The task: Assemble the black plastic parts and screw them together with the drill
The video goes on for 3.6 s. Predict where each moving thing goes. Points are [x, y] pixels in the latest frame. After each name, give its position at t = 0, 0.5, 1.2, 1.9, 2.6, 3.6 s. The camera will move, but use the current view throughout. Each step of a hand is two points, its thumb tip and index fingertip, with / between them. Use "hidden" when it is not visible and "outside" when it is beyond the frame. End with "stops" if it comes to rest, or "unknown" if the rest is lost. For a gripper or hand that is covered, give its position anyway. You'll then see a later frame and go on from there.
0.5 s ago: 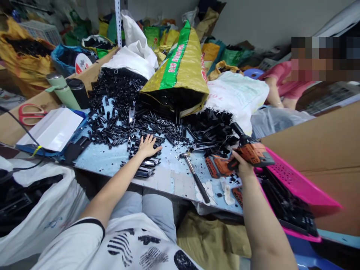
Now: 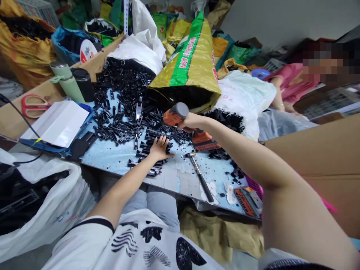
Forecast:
orange cordless drill: [212, 140] [169, 117] [163, 134] [155, 152] [193, 130] [194, 142]
left hand: [174, 154]/[168, 140] [173, 154]/[168, 140] [171, 169]/[162, 152] [170, 168]/[163, 153] [162, 145]/[160, 136] [162, 157]/[159, 147]

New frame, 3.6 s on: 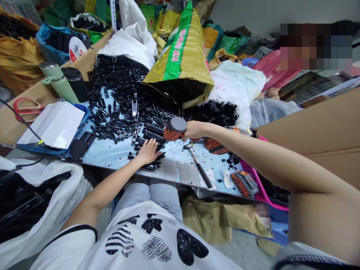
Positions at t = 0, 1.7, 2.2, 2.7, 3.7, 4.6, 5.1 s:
orange cordless drill: [191, 133] [236, 162] [232, 158] [231, 159] [239, 161] [232, 157] [232, 157]
bunch of assembled black plastic parts: [148, 147] [148, 147] [148, 147] [148, 147] [148, 147] [98, 166] [49, 185]
left hand: [162, 151]/[158, 142] [160, 166]/[156, 162] [160, 165]/[158, 161] [159, 165]/[157, 163] [162, 144]/[157, 145] unknown
right hand: [182, 141]/[180, 138] [219, 152]/[222, 150] [216, 151]/[219, 148] [217, 153]/[227, 153] [220, 143]/[225, 140] unknown

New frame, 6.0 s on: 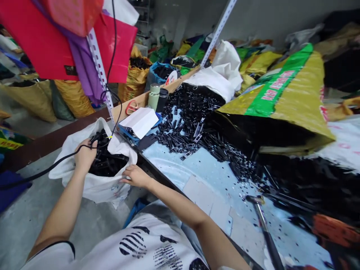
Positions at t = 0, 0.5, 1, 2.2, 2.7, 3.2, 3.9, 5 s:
black ball-end plastic arm: hidden hidden hidden hidden [218, 177] [217, 175] [220, 184] [193, 172]
left hand: [98, 144]/[92, 142] [186, 153]/[182, 142] [193, 153]/[191, 147] [206, 145]/[207, 140] [213, 172]/[215, 172] [214, 178]/[213, 172] [215, 183]/[213, 181] [200, 178]/[191, 172]
right hand: [121, 183]/[124, 177] [189, 178]/[186, 176] [217, 135]/[213, 127] [218, 145]/[216, 143] [254, 187]/[247, 184] outside [300, 241]/[297, 228] [249, 151]/[258, 148]

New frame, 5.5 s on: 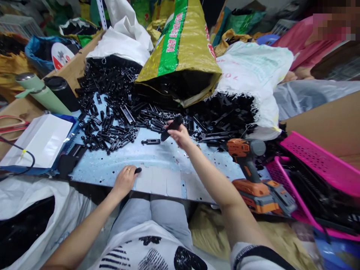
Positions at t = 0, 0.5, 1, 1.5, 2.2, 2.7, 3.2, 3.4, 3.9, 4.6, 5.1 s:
black ball-end plastic arm: [137, 171] [139, 169] [149, 168] [148, 161] [151, 165] [141, 167] [133, 173] [132, 173] [130, 175] [139, 180] [146, 183]
black plastic channel housing: [172, 128] [154, 166] [156, 170] [156, 168] [157, 162] [160, 178] [154, 174] [155, 175] [158, 180] [164, 176] [164, 176]
flat black forked strip: hidden hidden hidden hidden hidden hidden [179, 131] [165, 187] [165, 184] [180, 184] [180, 184]
left hand: [138, 173]/[139, 169] [142, 170]/[143, 162] [150, 174]/[151, 162] [146, 167]/[148, 155] [150, 156]/[154, 148] [153, 175]/[163, 172] [153, 176]/[157, 167] [157, 177]/[160, 170] [162, 187]/[159, 173] [188, 138]/[188, 138] [175, 148]/[176, 147]
right hand: [168, 129]/[168, 121] [152, 169]/[150, 157] [157, 174]/[152, 159] [153, 172]/[154, 154] [153, 165]/[157, 149] [193, 114]/[194, 112] [185, 137]/[186, 133] [171, 186]/[173, 181] [167, 185]/[169, 180] [189, 158]/[187, 156] [182, 129]/[181, 128]

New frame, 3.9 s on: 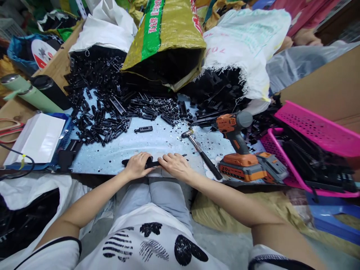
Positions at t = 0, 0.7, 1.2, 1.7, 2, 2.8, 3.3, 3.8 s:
black ball-end plastic arm: [125, 162] [135, 165] [141, 167] [139, 164] [139, 162] [143, 167] stops
flat black forked strip: [156, 164] [171, 163] [171, 163] [171, 163] [171, 163] [171, 163] [171, 163] [161, 163]
left hand: [155, 168]/[152, 157] [179, 121]/[180, 121] [166, 132]/[167, 131] [135, 150]/[134, 153] [136, 151]/[136, 151] [134, 157]/[137, 155] [135, 157]/[137, 156] [131, 156]/[134, 154]
right hand: [159, 166]/[161, 161] [179, 139]/[179, 138] [173, 114]/[173, 113] [173, 126]/[173, 122] [159, 121]/[157, 118] [175, 115]/[174, 113] [166, 122]/[165, 120] [161, 158]/[159, 159]

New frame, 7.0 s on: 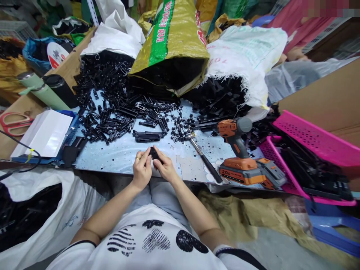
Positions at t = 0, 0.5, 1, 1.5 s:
black ball-end plastic arm: [149, 153] [146, 162] [144, 169] [133, 158]
flat black forked strip: hidden hidden [186, 120] [162, 166]
left hand: [149, 157]/[152, 148] [144, 156]/[142, 146] [148, 160]/[152, 154] [161, 166]/[158, 155]
right hand: [154, 159]/[153, 145] [160, 139]/[157, 134] [182, 125]/[182, 127] [166, 168]/[170, 165]

